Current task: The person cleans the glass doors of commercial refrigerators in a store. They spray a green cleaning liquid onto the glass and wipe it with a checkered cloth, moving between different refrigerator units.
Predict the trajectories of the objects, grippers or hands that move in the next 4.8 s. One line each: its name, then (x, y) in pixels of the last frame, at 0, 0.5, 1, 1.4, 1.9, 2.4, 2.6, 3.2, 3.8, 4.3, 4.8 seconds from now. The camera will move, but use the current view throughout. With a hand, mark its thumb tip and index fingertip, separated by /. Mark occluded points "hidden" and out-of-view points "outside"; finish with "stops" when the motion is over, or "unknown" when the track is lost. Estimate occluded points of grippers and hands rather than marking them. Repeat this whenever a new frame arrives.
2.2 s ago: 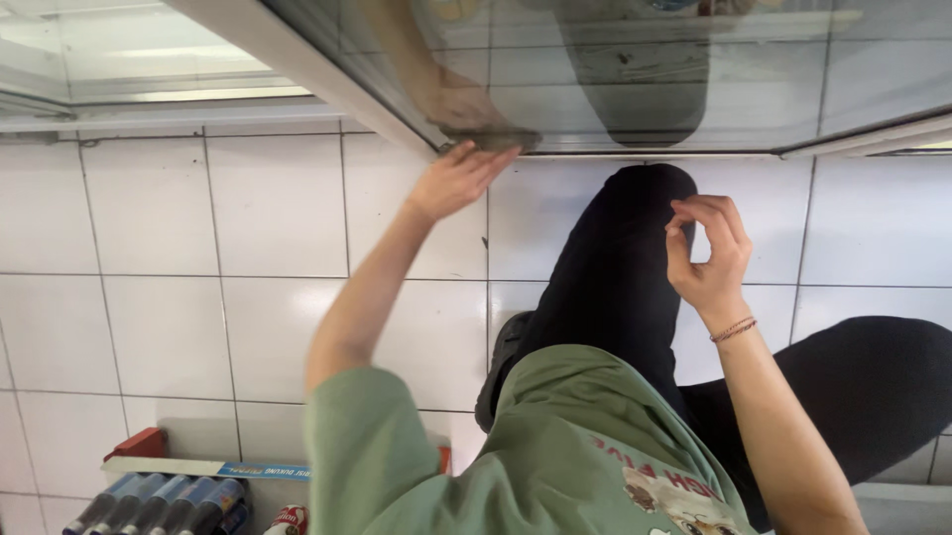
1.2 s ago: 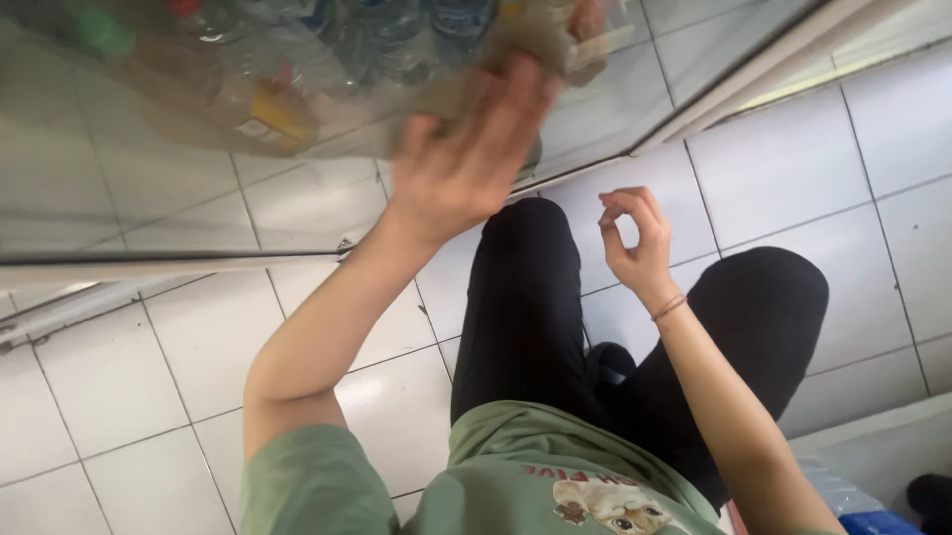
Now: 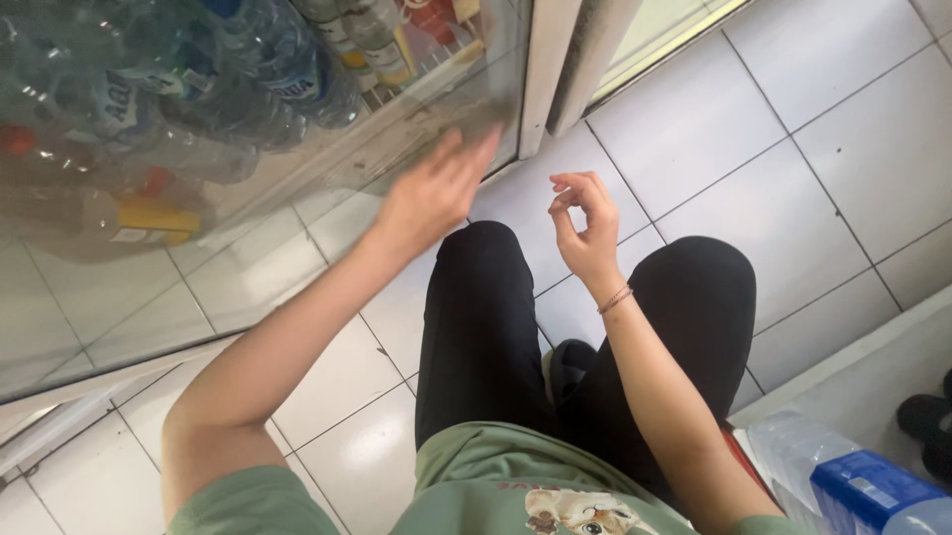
olive green cloth: (454, 137) (505, 154) (607, 200) outside hidden hidden hidden hidden hidden hidden hidden
left hand: (453, 184)/(473, 150) (509, 186)/(525, 161) (582, 178)/(594, 147) outside unknown
right hand: (560, 203)/(553, 181) (559, 199)/(558, 175) (667, 205)/(683, 164) outside unknown

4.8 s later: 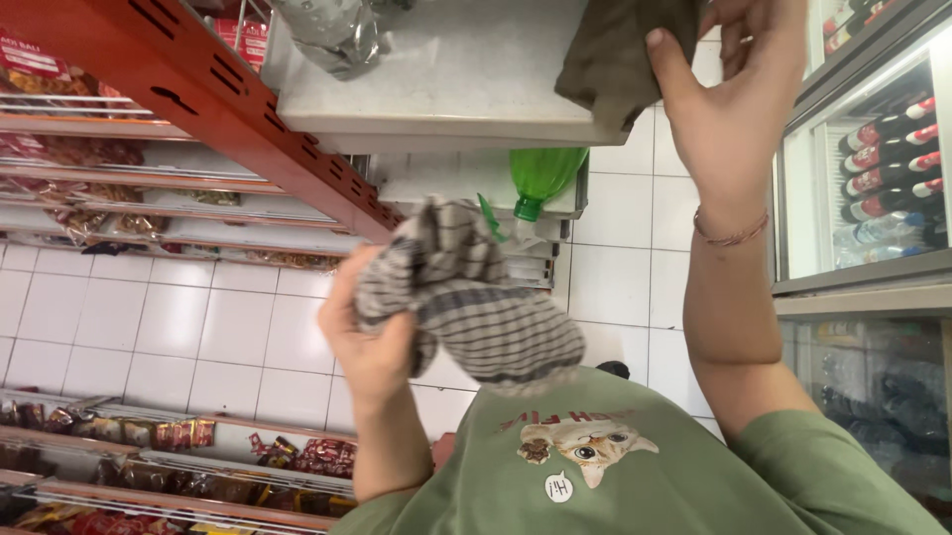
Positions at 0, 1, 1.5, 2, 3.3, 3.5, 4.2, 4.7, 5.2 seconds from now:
checkered cloth: (454, 297) outside outside outside outside outside hidden hidden hidden
left hand: (405, 308)/(395, 258) outside outside outside outside outside unknown
right hand: (662, 38)/outside outside outside outside outside outside unknown

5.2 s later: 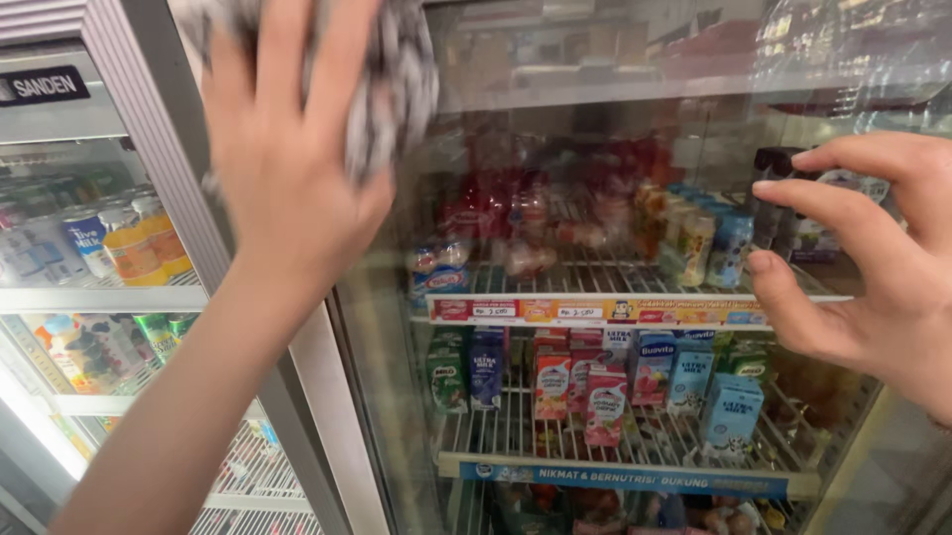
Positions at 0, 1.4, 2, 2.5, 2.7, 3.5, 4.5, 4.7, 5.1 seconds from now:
checkered cloth: (342, 82) outside (804, 493) outside (536, 382) (543, 427) outside (455, 504) outside
left hand: (398, 138)/(401, 50) outside (828, 517)/(895, 514) outside (541, 368)/(559, 338) (505, 464)/(521, 446) outside (490, 527)/(514, 505) outside
right hand: (768, 250)/(776, 189) outside outside (880, 528)/(878, 506) outside/(798, 528) outside outside outside outside

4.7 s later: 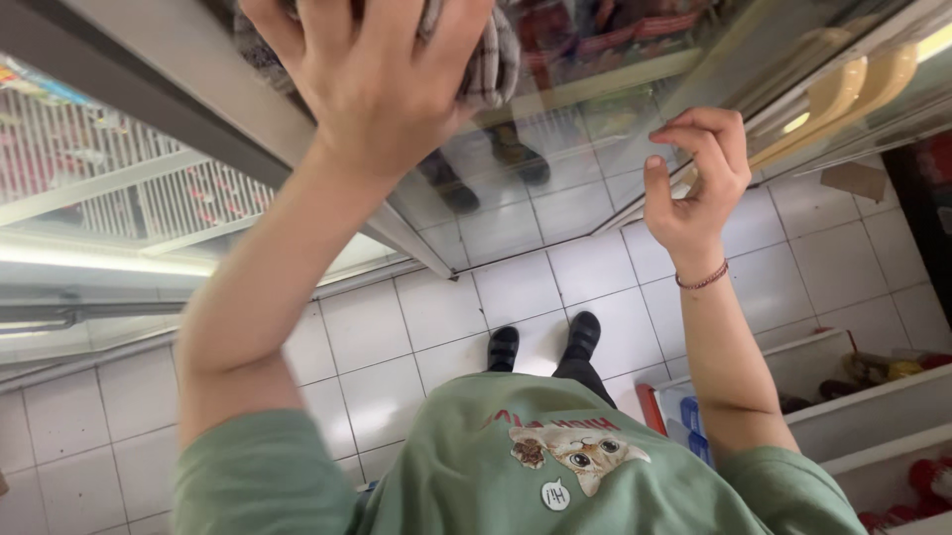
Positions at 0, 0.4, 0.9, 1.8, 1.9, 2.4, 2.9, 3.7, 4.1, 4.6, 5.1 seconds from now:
checkered cloth: (402, 45) (568, 163) (657, 135) (688, 144) (678, 132) (605, 175) (450, 122) (401, 200) (460, 232) (431, 224) (472, 218)
left hand: (464, 62)/(499, 9) (579, 179)/(601, 157) (665, 154)/(704, 130) (701, 155)/(731, 141) (706, 147)/(736, 132) (613, 203)/(639, 186) (490, 137)/(509, 126) (425, 198)/(430, 197) (471, 238)/(478, 235) (457, 219)/(446, 215) (483, 220)/(481, 215)
right hand: (655, 159)/(658, 144) (779, 115)/(784, 104) (916, 64)/(926, 54) (936, 117)/(947, 102) (909, 126)/(918, 115) (787, 170)/(793, 154) (669, 229)/(667, 213) (566, 222)/(569, 206) (561, 227)/(566, 218) (558, 215)/(577, 198) (557, 217)/(576, 199)

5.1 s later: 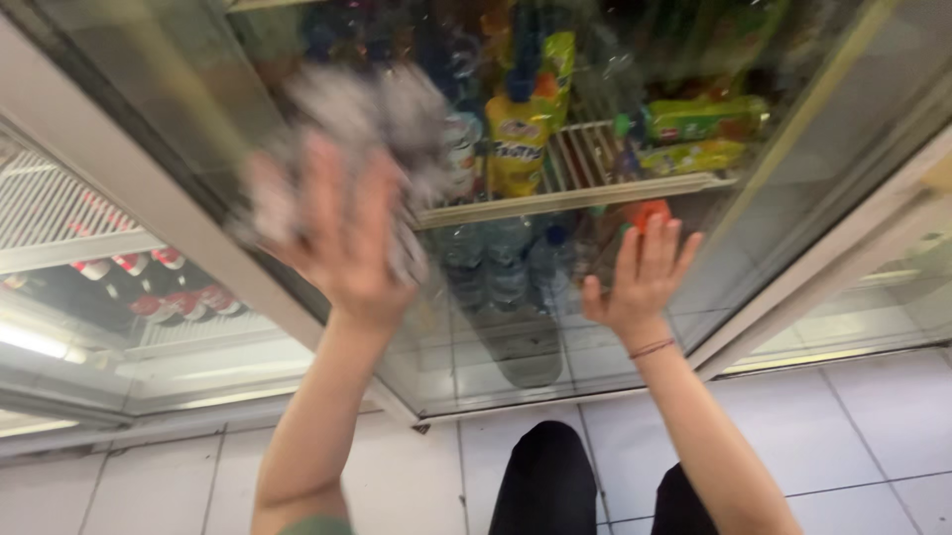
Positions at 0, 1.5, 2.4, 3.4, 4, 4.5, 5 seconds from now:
checkered cloth: (354, 156) (789, 258) (609, 381) (451, 283) (422, 378) (415, 397) (495, 338)
left hand: (391, 179)/(378, 149) (786, 293)/(815, 277) (616, 407)/(640, 393) (476, 309)/(483, 292) (424, 392)/(453, 386) (429, 404)/(443, 394) (507, 364)/(518, 356)
right hand: (594, 271)/(637, 223) (832, 330)/(877, 282) (727, 431)/(739, 399) (580, 410)/(577, 400) (537, 421)/(534, 411) (506, 430)/(503, 420) (564, 446)/(561, 440)

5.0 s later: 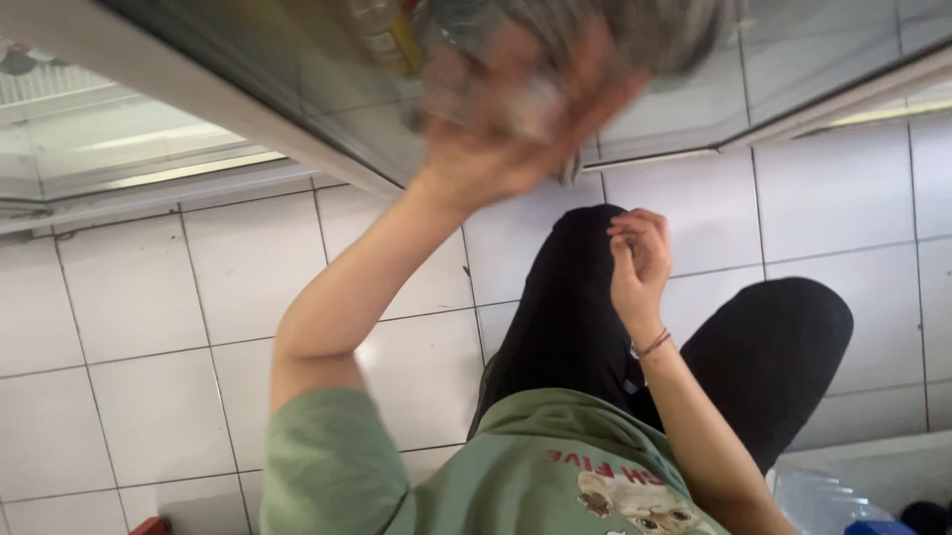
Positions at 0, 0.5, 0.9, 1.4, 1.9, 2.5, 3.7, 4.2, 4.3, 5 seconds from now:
checkered cloth: (550, 67) (523, 176) (728, 66) (799, 95) (684, 163) outside hidden hidden hidden hidden
left hand: (563, 119)/(602, 104) (540, 198)/(549, 187) (740, 101)/(794, 62) (768, 120)/(818, 105) (680, 186)/(687, 176) outside unknown
right hand: (617, 233)/(613, 226) (694, 249)/(694, 240) (716, 258)/(717, 248) (756, 278)/(759, 267) (741, 277)/(745, 267) outside unknown

